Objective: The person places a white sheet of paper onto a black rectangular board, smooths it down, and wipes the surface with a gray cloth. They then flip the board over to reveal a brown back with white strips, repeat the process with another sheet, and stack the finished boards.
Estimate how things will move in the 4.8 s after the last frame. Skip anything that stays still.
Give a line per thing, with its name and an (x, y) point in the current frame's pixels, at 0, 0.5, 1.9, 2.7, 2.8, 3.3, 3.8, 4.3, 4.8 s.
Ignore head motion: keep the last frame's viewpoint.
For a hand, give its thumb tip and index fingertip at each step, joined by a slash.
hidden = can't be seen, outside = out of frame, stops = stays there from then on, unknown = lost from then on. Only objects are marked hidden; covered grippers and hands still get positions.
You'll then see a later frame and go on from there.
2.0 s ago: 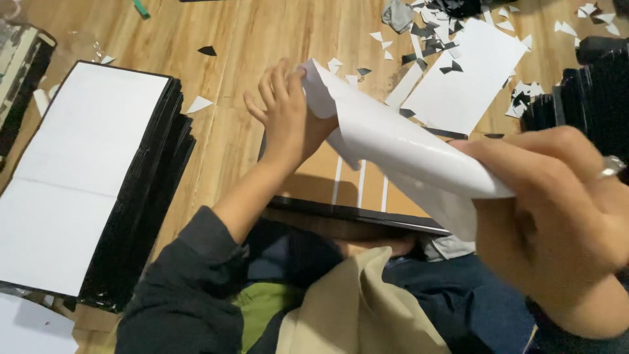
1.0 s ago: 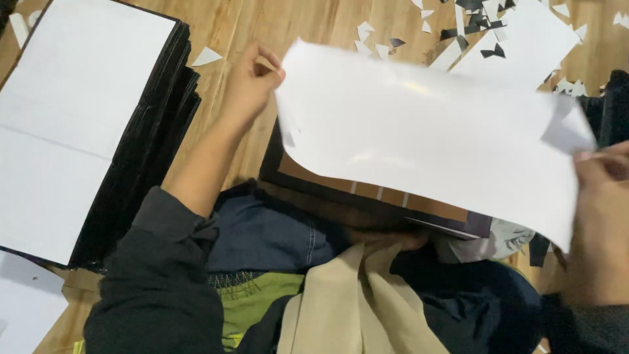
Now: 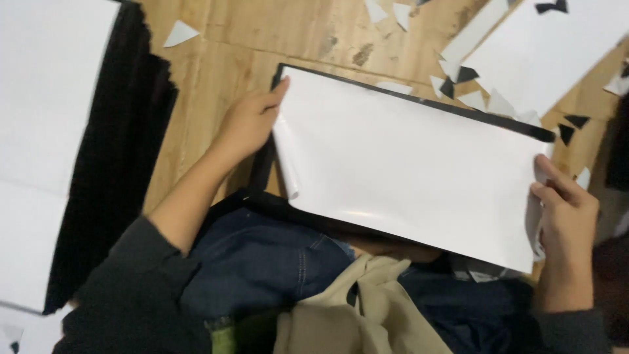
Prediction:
white glossy paper sheet: (408, 162) (399, 163) (402, 161) (389, 155) stops
gray cloth: (486, 270) (486, 270) (486, 270) (518, 223) (524, 231) (509, 201) (480, 197) (466, 170) (450, 214)
left hand: (275, 107)/(287, 81) (273, 111)/(285, 83) (275, 109)/(285, 79) (301, 129)/(282, 85) (350, 152)/(350, 107) (335, 126)/(342, 85) (332, 130)/(338, 90) (276, 122)/(275, 81) (294, 133)/(296, 88)
right hand: (534, 186)/(543, 160) (542, 180)/(548, 153) (538, 178)/(554, 156) (518, 225)/(518, 226) (573, 206)/(570, 201) (442, 258)/(435, 222) (377, 184)/(366, 150) (364, 129)/(348, 96) (339, 224)/(323, 198)

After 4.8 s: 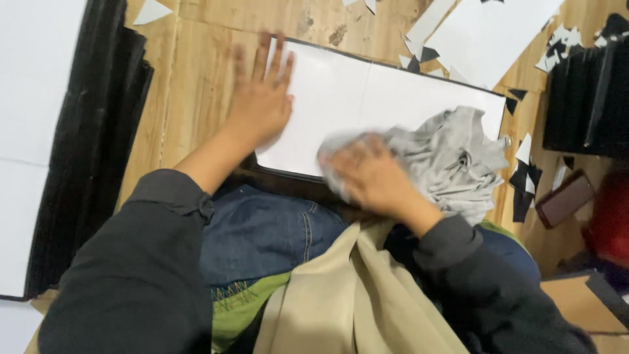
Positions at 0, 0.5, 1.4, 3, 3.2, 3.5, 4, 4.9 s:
gray cloth: (437, 162) (487, 134) (462, 157) (551, 147) (399, 130) (381, 94) (452, 129) (515, 144)
left hand: (293, 98)/(294, 53) (300, 95)/(295, 52) (293, 109)/(288, 62) (276, 153)/(249, 74) (270, 165)/(253, 80) (268, 164)/(254, 84) (265, 163)/(251, 90) (269, 143)/(262, 102)
right hand: (340, 182)/(323, 159) (464, 110)/(473, 74) (422, 131)/(414, 126) (625, 156)/outside (323, 160)/(299, 132) (280, 78)/(258, 44) (419, 86)/(419, 53) unknown

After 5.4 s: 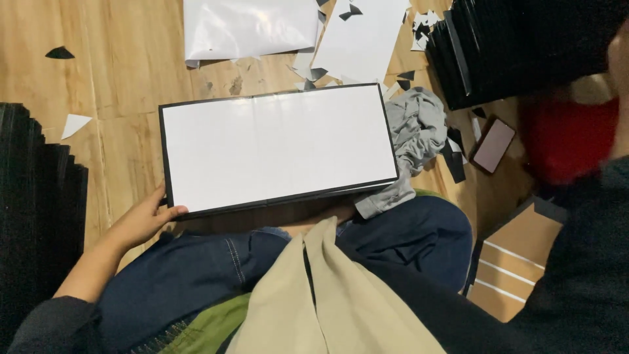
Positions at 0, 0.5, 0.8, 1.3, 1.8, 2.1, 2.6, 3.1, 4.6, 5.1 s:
white glossy paper sheet: (252, 25) (252, 25) (252, 25) (252, 25) (252, 25) (252, 25) (252, 25) (252, 25) (279, 127) (345, 62)
left hand: (184, 206)/(177, 178) (132, 143)/(126, 105) (118, 145)/(149, 152) (177, 146)/(162, 125) (203, 157)/(175, 126) (205, 156)/(186, 124) (202, 155)/(185, 126) (207, 157)/(189, 126) (145, 141)/(122, 118) (118, 132)/(130, 145)

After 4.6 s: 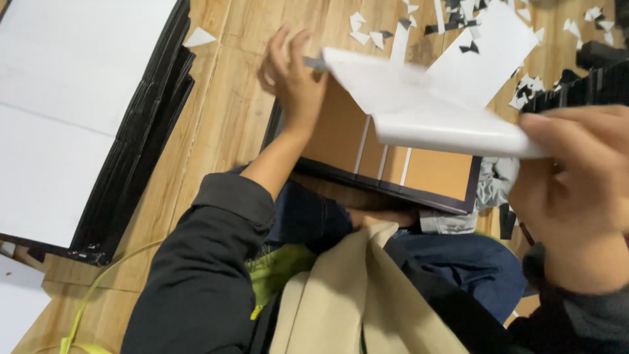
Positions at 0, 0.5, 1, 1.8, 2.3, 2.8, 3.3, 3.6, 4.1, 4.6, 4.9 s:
white glossy paper sheet: (428, 108) (497, 79) (424, 116) (402, 136) (401, 140) (388, 138) (387, 135) (389, 136) (397, 134) (380, 135) (380, 135)
left hand: (315, 69)/(313, 41) (295, 52)/(293, 68) (298, 70)/(296, 67) (299, 88)/(311, 67) (301, 88)/(311, 69) (302, 88)/(309, 69) (305, 87)/(311, 69) (307, 86)/(311, 69) (390, 94)/(405, 72) (363, 101)/(362, 77) (350, 107)/(339, 75)

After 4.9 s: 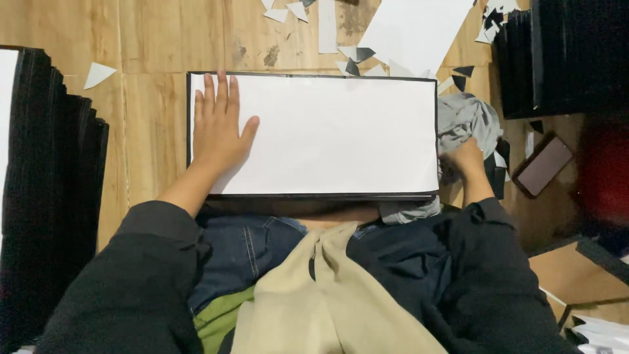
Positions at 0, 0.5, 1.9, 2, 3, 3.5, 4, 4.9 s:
gray cloth: (470, 133) (476, 109) (402, 100) (395, 114) (407, 122) (494, 107) (557, 79) (539, 75)
left hand: (257, 115)/(236, 80) (251, 141)/(243, 92) (240, 124)/(233, 83) (241, 124)/(233, 83) (238, 125)/(231, 85) (233, 124)/(225, 83) stops
right hand: (446, 146)/(469, 141) (503, 107)/(523, 81) (373, 98)/(351, 68) (368, 128)/(346, 104) (369, 164)/(386, 138) (526, 83)/(541, 82) (490, 39)/outside (541, 53)/(572, 26)

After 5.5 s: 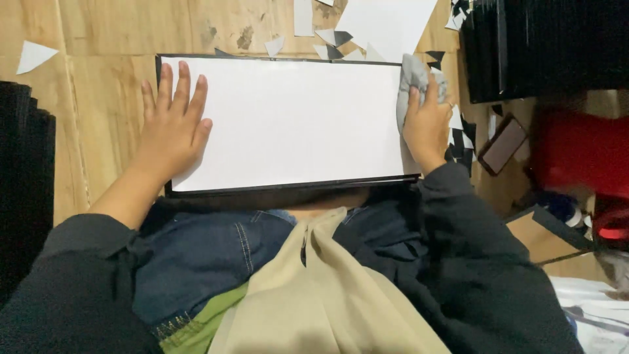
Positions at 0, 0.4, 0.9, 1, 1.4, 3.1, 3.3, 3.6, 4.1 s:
gray cloth: (423, 98) (481, 119) (286, 95) (275, 63) (300, 115) (451, 98) stops
black-edged brown board with white strips: hidden hidden hidden hidden hidden outside (302, 103) (309, 107) (299, 124)
left hand: (208, 118)/(202, 73) (192, 108)/(172, 65) (171, 98)/(155, 61) (171, 100)/(153, 59) (174, 100)/(160, 61) (173, 92)/(150, 55) (94, 81)/(154, 66) (186, 97)/(147, 65) (184, 122)/(147, 88)
right hand: (415, 88)/(430, 71) (509, 93)/(524, 77) (230, 132)/(211, 102) (220, 69)/(211, 37) (253, 186)/(241, 160) (586, 102)/(563, 76) (442, 166)/(406, 148) (412, 124)/(434, 97) (402, 151)/(419, 114)

